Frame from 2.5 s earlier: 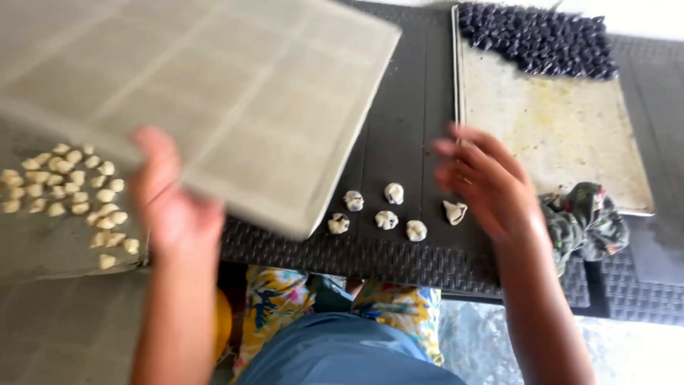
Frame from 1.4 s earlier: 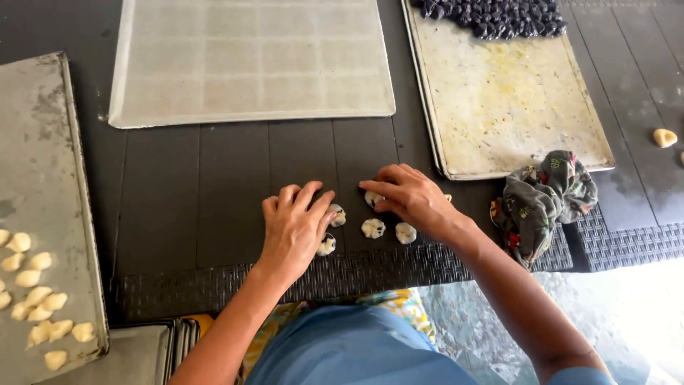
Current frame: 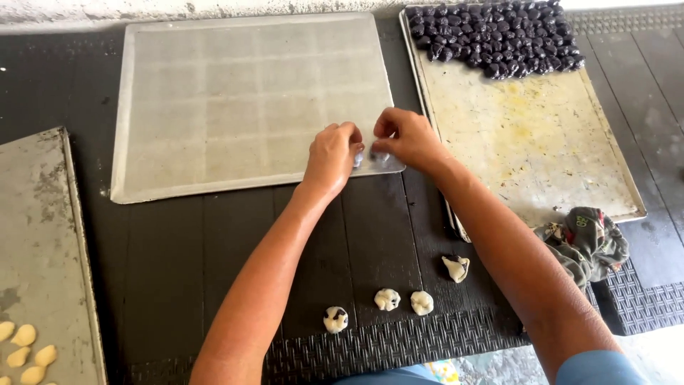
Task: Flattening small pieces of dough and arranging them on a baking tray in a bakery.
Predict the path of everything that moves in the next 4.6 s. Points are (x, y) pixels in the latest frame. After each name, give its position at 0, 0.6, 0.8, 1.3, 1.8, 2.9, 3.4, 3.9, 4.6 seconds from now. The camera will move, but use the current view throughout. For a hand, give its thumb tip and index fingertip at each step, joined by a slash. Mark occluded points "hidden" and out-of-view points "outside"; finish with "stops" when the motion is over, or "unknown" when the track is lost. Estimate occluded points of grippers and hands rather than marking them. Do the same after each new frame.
purple-filled dough piece: (387, 299) (387, 299) (387, 299) (387, 299) (387, 299) hidden hidden (335, 153) (335, 155)
purple-filled dough piece: (336, 319) (336, 319) (336, 319) (336, 319) (336, 319) (336, 319) (336, 319) (284, 148) (315, 157)
left hand: (359, 147)/(357, 145) (366, 167)/(369, 145) (366, 164)/(367, 147) (367, 165)/(367, 143) (322, 210)/(324, 185) (349, 164)/(342, 141) (342, 152)/(350, 127) (291, 147)/(287, 141) (323, 167)/(320, 151)
right hand: (374, 146)/(377, 137) (395, 139)/(385, 128) (379, 159)/(374, 139) (355, 192)/(372, 143) (326, 208)/(347, 150) (374, 160)/(369, 140) (345, 185)/(369, 141) (325, 154)/(330, 145) (330, 165)/(328, 141)

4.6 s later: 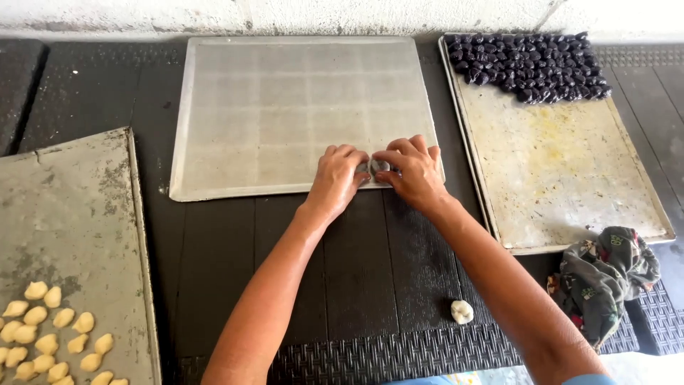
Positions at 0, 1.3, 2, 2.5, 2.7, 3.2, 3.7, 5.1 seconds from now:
purple-filled dough piece: (362, 168) (356, 172) (356, 172) (362, 169) (360, 168) hidden hidden (383, 167)
purple-filled dough piece: (462, 311) (466, 311) hidden hidden hidden (336, 167) (330, 172) hidden
left hand: (367, 177)/(366, 163) (466, 309)/(462, 298) (329, 206)/(330, 192) (359, 182)/(356, 161) (363, 180)/(360, 161) (342, 181)/(342, 156) (338, 178)/(335, 156) (386, 176)/(392, 155)
right hand: (375, 175)/(375, 153) (509, 282)/(503, 272) (356, 193)/(360, 182) (374, 176)/(371, 155) (371, 176)/(373, 161) (331, 213)/(349, 161) (315, 214)/(333, 161) (391, 199)/(417, 154)

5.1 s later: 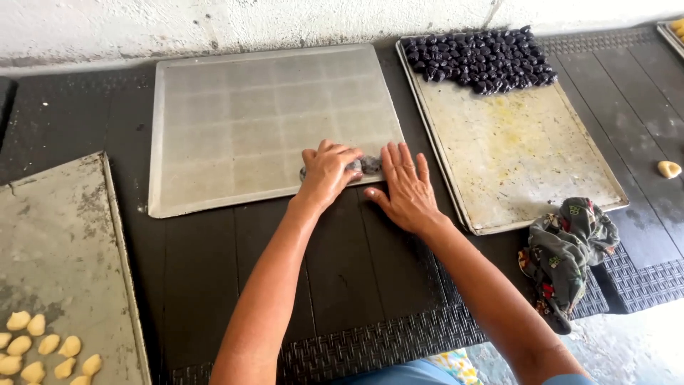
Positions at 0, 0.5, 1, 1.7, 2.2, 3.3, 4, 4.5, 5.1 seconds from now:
purple-filled dough piece: (354, 166) (329, 171) stops
folded dough scrap with purple filling: (465, 261) (465, 261) (465, 261) (466, 267) (461, 248) (478, 274) (476, 265) (456, 286) (441, 297)
left hand: (358, 175)/(360, 154) (296, 186)/(296, 167) (303, 179)/(301, 158) (386, 267)/(394, 250) outside (367, 282)/(368, 253) (441, 282)/(456, 261) (452, 290)/(452, 271) (444, 290)/(442, 284)
right hand: (363, 194)/(384, 151) (327, 204)/(347, 155) (292, 218)/(309, 164) (463, 275)/(466, 249) (464, 251)/(463, 237) (379, 228)/(358, 209) (464, 271)/(469, 250) (452, 284)/(442, 262) (436, 283)/(432, 268)

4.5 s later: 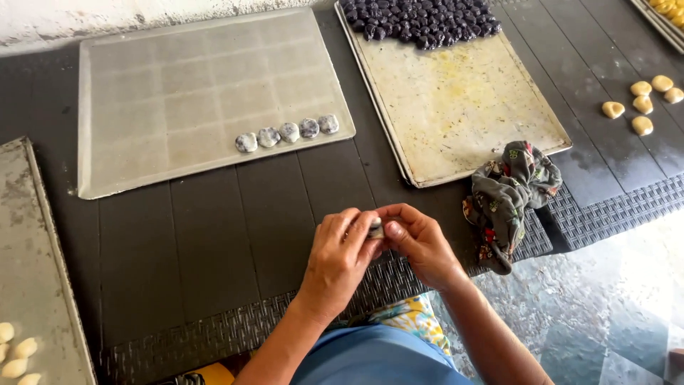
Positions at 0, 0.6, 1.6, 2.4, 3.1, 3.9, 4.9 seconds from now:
folded dough scrap with purple filling: (375, 228) (363, 239) (392, 216) stops
pale round dough piece: (327, 236) (327, 236) (327, 236) (327, 236) (335, 233) (325, 242) (316, 245)
left hand: (379, 235)/(374, 214) (368, 234)/(362, 227) (309, 224)/(320, 210) (298, 213)/(326, 207) (340, 244)/(332, 237) (334, 241)/(335, 237) (313, 249)/(311, 216)
right hand: (381, 230)/(374, 212) (367, 232)/(365, 219) (403, 207)/(398, 200) (335, 211)/(325, 153) (336, 222)/(333, 216) (330, 258)/(329, 236) (317, 249)/(319, 244)

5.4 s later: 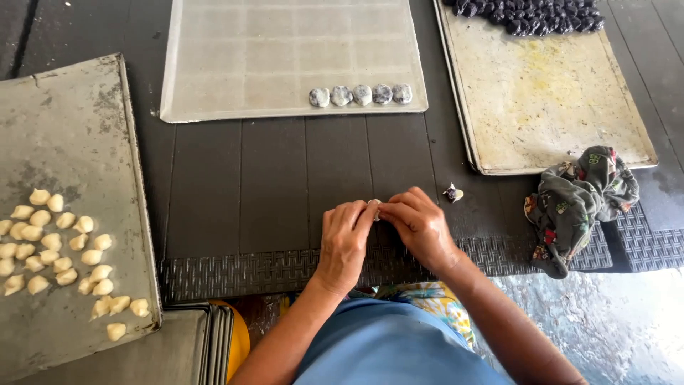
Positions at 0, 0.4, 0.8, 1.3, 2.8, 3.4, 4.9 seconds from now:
pale round dough piece: (375, 207) (373, 209) (371, 211) (295, 92) (296, 100) stops
left hand: (373, 219)/(376, 206) (323, 228)/(313, 198) (268, 230)/(265, 207) (260, 231)/(262, 212) (265, 232)/(267, 216) (268, 233)/(269, 217) (85, 311)/(75, 311)
right hand: (380, 211)/(382, 208) (331, 194)/(324, 155) (370, 207)/(365, 188) (294, 102)/(296, 101) (300, 121)/(329, 79) (387, 106)/(384, 85) (147, 321)/(147, 295)

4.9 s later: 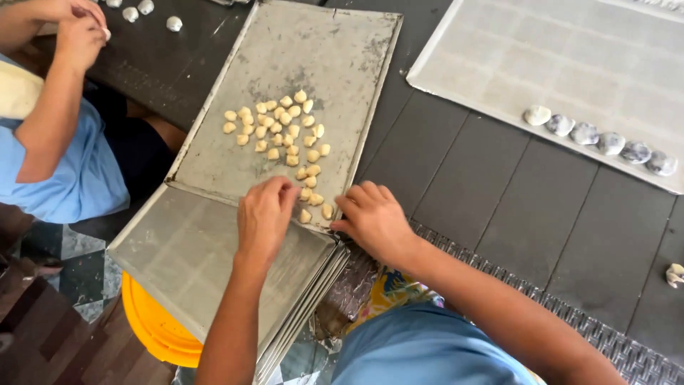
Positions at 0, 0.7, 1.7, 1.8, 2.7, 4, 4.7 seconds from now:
small plain dough piece: (327, 211) (531, 192) (555, 218) stops
small plain dough piece: hidden (411, 189) (456, 178) (456, 178) (456, 178) hidden hidden
small plain dough piece: hidden hidden hidden hidden (322, 147) (495, 131) (495, 131)
left hand: (297, 192)/(291, 187) (393, 187)/(404, 177) (374, 197)/(389, 186) (320, 180)/(332, 168) (316, 164)/(315, 151) (328, 157)/(340, 152) (330, 143)/(337, 136)
right hand: (333, 225)/(341, 206) (531, 187)/(524, 177) (491, 156)/(465, 121) (416, 162)/(388, 149) (341, 152)/(333, 145) (430, 147)/(408, 135) (416, 127)/(388, 116)

